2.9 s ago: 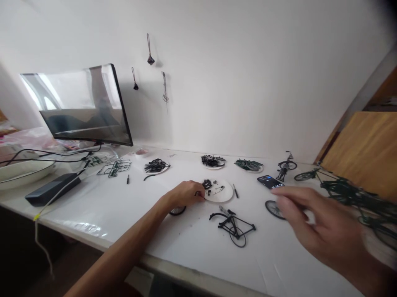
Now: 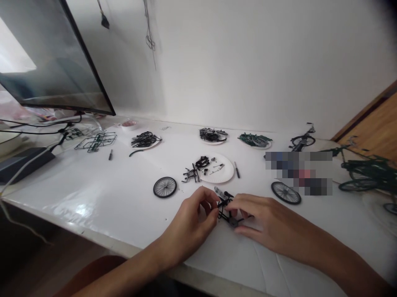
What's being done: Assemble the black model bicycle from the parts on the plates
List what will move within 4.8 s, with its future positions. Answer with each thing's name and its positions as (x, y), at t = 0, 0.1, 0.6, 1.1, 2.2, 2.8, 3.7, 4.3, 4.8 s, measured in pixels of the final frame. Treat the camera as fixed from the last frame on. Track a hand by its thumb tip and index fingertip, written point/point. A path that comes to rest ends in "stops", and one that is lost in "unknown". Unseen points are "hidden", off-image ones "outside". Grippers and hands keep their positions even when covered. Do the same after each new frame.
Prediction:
black spoked model wheel: (165, 187) (165, 187) (165, 187) (165, 187) (177, 193) (192, 210) (209, 225) (214, 221) (212, 218)
left hand: (216, 210)/(220, 204) (216, 210)/(219, 203) (233, 239)/(244, 231) (218, 219)/(233, 217) (173, 200)/(180, 188) (189, 232)/(197, 201) (202, 240)/(211, 217) (213, 232)/(224, 205) (217, 238)/(221, 204)
right hand: (236, 229)/(226, 216) (235, 229)/(229, 214) (241, 211)/(239, 215) (238, 215)/(235, 215) (235, 212)/(233, 212) (233, 217)/(232, 207) (229, 210)/(227, 214) (230, 211)/(227, 215) (239, 226)/(240, 225)

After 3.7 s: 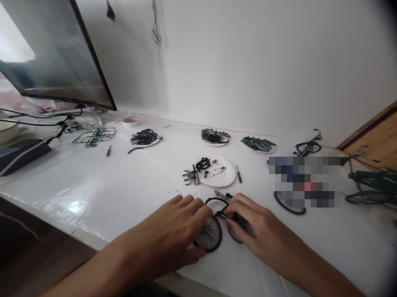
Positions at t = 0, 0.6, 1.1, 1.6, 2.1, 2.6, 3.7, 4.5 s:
black spoked model wheel: (207, 233) (213, 229) (211, 226) (211, 225) (213, 228) (212, 229) (209, 233) (208, 234)
left hand: (200, 249)/(210, 223) (212, 241)/(225, 212) (216, 247)/(222, 211) (218, 249)/(223, 212) (222, 254)/(224, 212) (225, 257)/(218, 217) (224, 251)/(221, 217) (222, 251)/(220, 218)
right hand: (230, 217)/(228, 221) (230, 218)/(227, 223) (240, 236)/(241, 235) (236, 222)/(235, 231) (232, 221)/(231, 229) (226, 227)/(226, 234) (224, 237)/(213, 233) (227, 239)/(210, 233)

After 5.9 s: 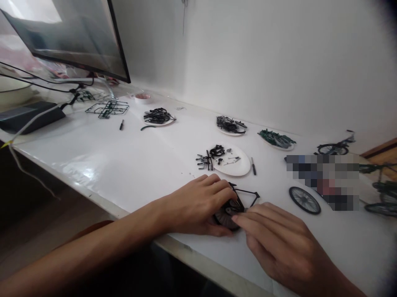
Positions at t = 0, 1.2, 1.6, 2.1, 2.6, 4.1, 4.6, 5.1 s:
left hand: (235, 237)/(237, 204) (223, 230)/(239, 200) (229, 231)/(238, 201) (229, 233)/(239, 201) (228, 229)/(236, 200) (228, 225)/(236, 202) (230, 226)/(233, 202) (226, 226)/(234, 205)
right hand: (250, 225)/(235, 222) (242, 212)/(237, 207) (242, 212)/(238, 212) (242, 212)/(238, 212) (243, 211)/(238, 214) (244, 211)/(233, 210) stops

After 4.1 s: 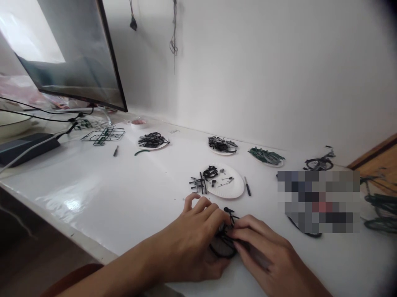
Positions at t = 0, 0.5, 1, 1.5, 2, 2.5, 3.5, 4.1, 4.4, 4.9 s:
left hand: (224, 262)/(230, 231) (226, 262)/(227, 231) (223, 262)/(228, 235) (224, 257)/(226, 229) (209, 235)/(227, 233) (221, 256)/(230, 232) (221, 256)/(227, 232) (222, 259)/(230, 232) (215, 234)/(225, 225) (159, 189)/(164, 190)
right hand: (241, 241)/(228, 241) (241, 241)/(229, 242) (240, 239)/(228, 241) (240, 240)/(227, 241) (239, 237)/(227, 239) (240, 240)/(229, 242) (241, 238)/(229, 240) (245, 233)/(233, 235) (249, 232)/(238, 234) (260, 217)/(263, 226)

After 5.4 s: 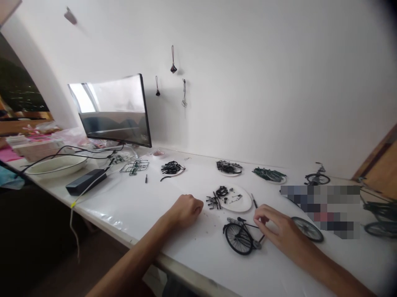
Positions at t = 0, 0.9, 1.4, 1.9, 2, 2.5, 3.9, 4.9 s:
left hand: (194, 210)/(194, 214) (208, 199)/(216, 200) (206, 189)/(206, 189) (200, 186)/(201, 185) stops
right hand: (257, 219)/(258, 224) (253, 201)/(254, 205) (254, 201)/(255, 205) (256, 199)/(257, 203) (257, 199)/(258, 203) (256, 200)/(256, 204) (244, 204)/(235, 199) (248, 205)/(244, 205)

